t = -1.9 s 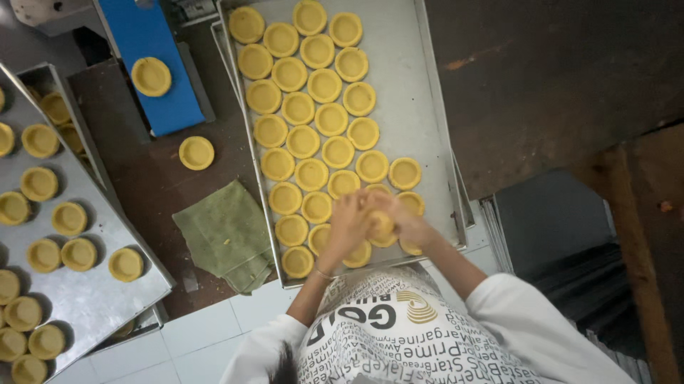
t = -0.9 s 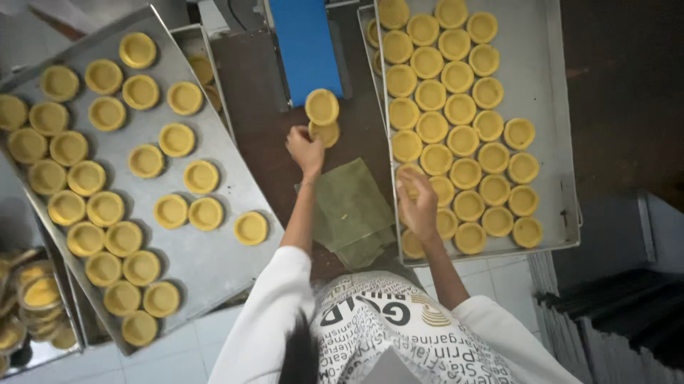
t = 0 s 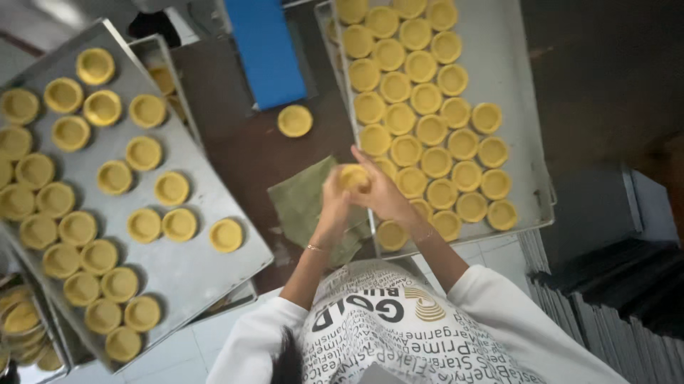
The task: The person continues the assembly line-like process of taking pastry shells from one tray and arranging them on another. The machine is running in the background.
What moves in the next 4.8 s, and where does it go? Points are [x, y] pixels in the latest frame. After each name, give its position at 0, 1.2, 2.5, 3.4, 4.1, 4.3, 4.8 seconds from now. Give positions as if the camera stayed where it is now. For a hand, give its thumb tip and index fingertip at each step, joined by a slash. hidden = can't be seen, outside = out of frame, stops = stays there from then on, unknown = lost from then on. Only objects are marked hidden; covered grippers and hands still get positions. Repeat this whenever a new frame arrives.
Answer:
yellow pastry shell: [354, 178] [475, 82] stops
yellow pastry shell: [295, 121] [295, 121] [297, 121] [288, 238] [414, 195] [447, 183] [460, 47]
left hand: [362, 187]/[358, 170] [360, 204]/[354, 195] [292, 124]/[266, 128] [305, 219]/[297, 198] [402, 198]/[407, 177] [434, 175]/[432, 157] [328, 189]/[319, 184]
right hand: [345, 194]/[349, 152] [455, 132]/[460, 120] [424, 182]/[429, 161] [269, 219]/[270, 179] [392, 193]/[399, 165] [435, 152]/[428, 149] [473, 28]/[469, 29]

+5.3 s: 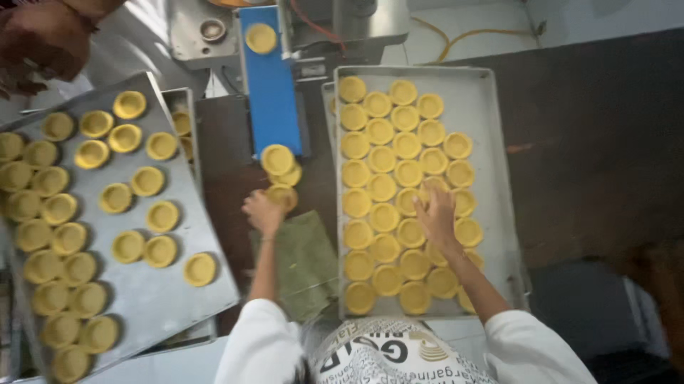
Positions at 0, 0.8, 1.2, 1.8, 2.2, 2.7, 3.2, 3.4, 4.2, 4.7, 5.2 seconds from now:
yellow pastry shell: [281, 197] [270, 292] [307, 272] [456, 106] [460, 108] [457, 119] stops
yellow pastry shell: [286, 174] [286, 174] [286, 174] [284, 184] [304, 197] [356, 199] [293, 256] [297, 281] [463, 131] [459, 90] [451, 91]
yellow pastry shell: [277, 159] [277, 159] [277, 159] [277, 159] [302, 182] [315, 199] [315, 199] [315, 199] [310, 200] [299, 223] [360, 221]
left hand: [285, 199]/[261, 198] [291, 279]/[289, 261] [322, 255]/[324, 240] [292, 194]/[269, 199] [297, 211]/[289, 206] [354, 213]/[342, 203] [302, 252]/[313, 238] [311, 286]/[314, 260] [303, 196]/[289, 209] [288, 225]/[280, 222] [358, 222]/[355, 215]
right hand: [413, 199]/[423, 188] [261, 268]/[280, 236] [294, 256]/[303, 229] [469, 88]/[472, 95] [440, 131]/[449, 116] [359, 215]/[366, 175] [283, 272]/[294, 228] [277, 281]/[293, 237] [474, 121]/[470, 120] [441, 101]/[453, 83] [363, 220]/[368, 194]

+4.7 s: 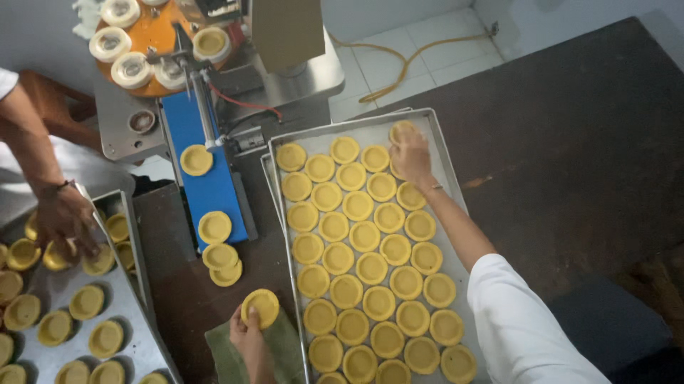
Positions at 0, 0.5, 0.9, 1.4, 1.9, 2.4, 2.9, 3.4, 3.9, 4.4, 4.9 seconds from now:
yellow pastry shell: [260, 308] [311, 314] [265, 375] outside [446, 366] [473, 325] [475, 334] stops
yellow pastry shell: [219, 256] [219, 256] [219, 256] [219, 256] [219, 256] [219, 256] [219, 256] [237, 321] [238, 320] outside outside
left hand: [251, 309]/[244, 306] [315, 307]/[313, 296] [278, 371]/[277, 341] outside/[301, 369] [399, 349]/[394, 323] [352, 321]/[347, 307] [224, 280]/[204, 288] [262, 327]/[248, 309] [250, 317]/[242, 305] outside outside/[277, 361]
right hand: [389, 144]/[398, 125] [320, 305]/[323, 269] outside/[271, 330] outside/[282, 341] [442, 328]/[443, 325] [478, 303]/[474, 298] [414, 291]/[411, 282] [307, 330]/[304, 323] [258, 368]/[256, 356] outside/[171, 381] [251, 376]/[239, 333]

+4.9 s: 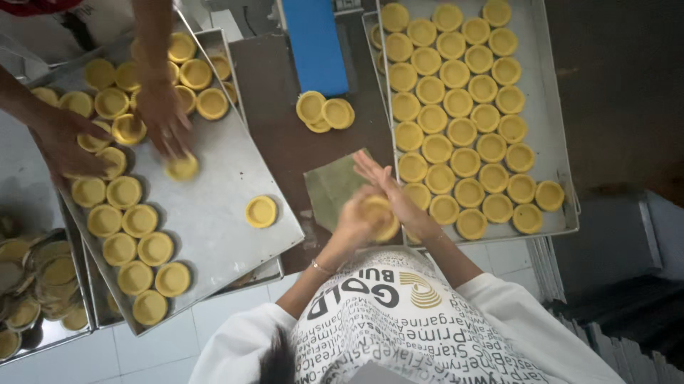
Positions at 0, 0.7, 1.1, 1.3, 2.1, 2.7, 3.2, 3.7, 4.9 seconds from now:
yellow pastry shell: [378, 218] [462, 191] [526, 183] [531, 167] [541, 164] stops
yellow pastry shell: [338, 113] [338, 113] [338, 113] [338, 113] [338, 113] [332, 132] [314, 158] [308, 167] outside
left hand: [382, 216]/[376, 194] [451, 200]/[449, 177] [373, 155]/[362, 147] [323, 180]/[297, 181] [347, 222]/[339, 214] [302, 201]/[302, 193] [311, 161]/[304, 148] [307, 161]/[303, 152] outside
right hand: [390, 168]/[359, 152] [482, 174]/[453, 164] [529, 163]/[521, 164] [533, 148]/[526, 151] [432, 162]/[431, 158] [343, 131]/[346, 121] [318, 159]/[321, 159] [333, 159]/[331, 158] [365, 202]/[362, 205]

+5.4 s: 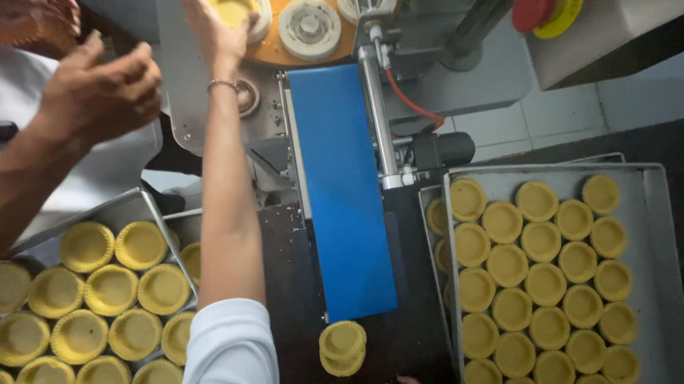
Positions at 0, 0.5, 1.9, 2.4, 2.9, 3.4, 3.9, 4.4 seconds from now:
yellow pastry shell: [342, 341] [342, 341] outside outside outside outside [627, 363] [656, 380]
left hand: [256, 13]/outside [267, 43]/[243, 13] outside outside outside outside outside outside

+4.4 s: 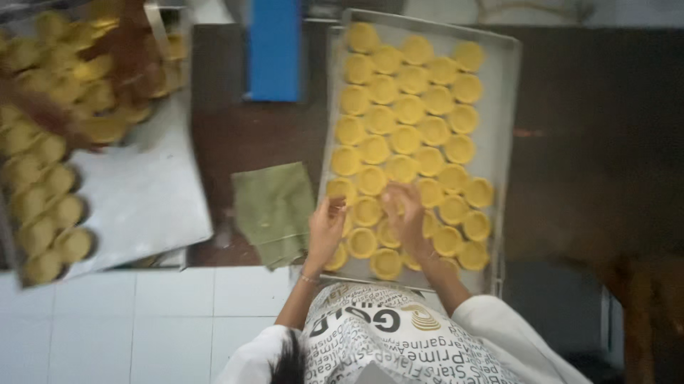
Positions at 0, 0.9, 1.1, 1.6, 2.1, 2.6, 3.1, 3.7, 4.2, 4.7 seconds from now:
left hand: [344, 207]/[343, 199] [287, 246]/[287, 219] [291, 244]/[293, 218] [293, 244]/[298, 215] [294, 234]/[297, 213] [298, 227]/[288, 210] [298, 226]/[286, 207] [290, 244]/[286, 222] [279, 232]/[283, 231] [271, 228]/[270, 214]
right hand: [386, 196]/[385, 193] [283, 195]/[288, 200] [287, 192]/[293, 200] [293, 190]/[298, 197] [291, 189]/[296, 196] [283, 215]/[284, 210] [295, 254]/[289, 235] [293, 256]/[291, 243] [260, 251]/[270, 233] [265, 237]/[266, 227]

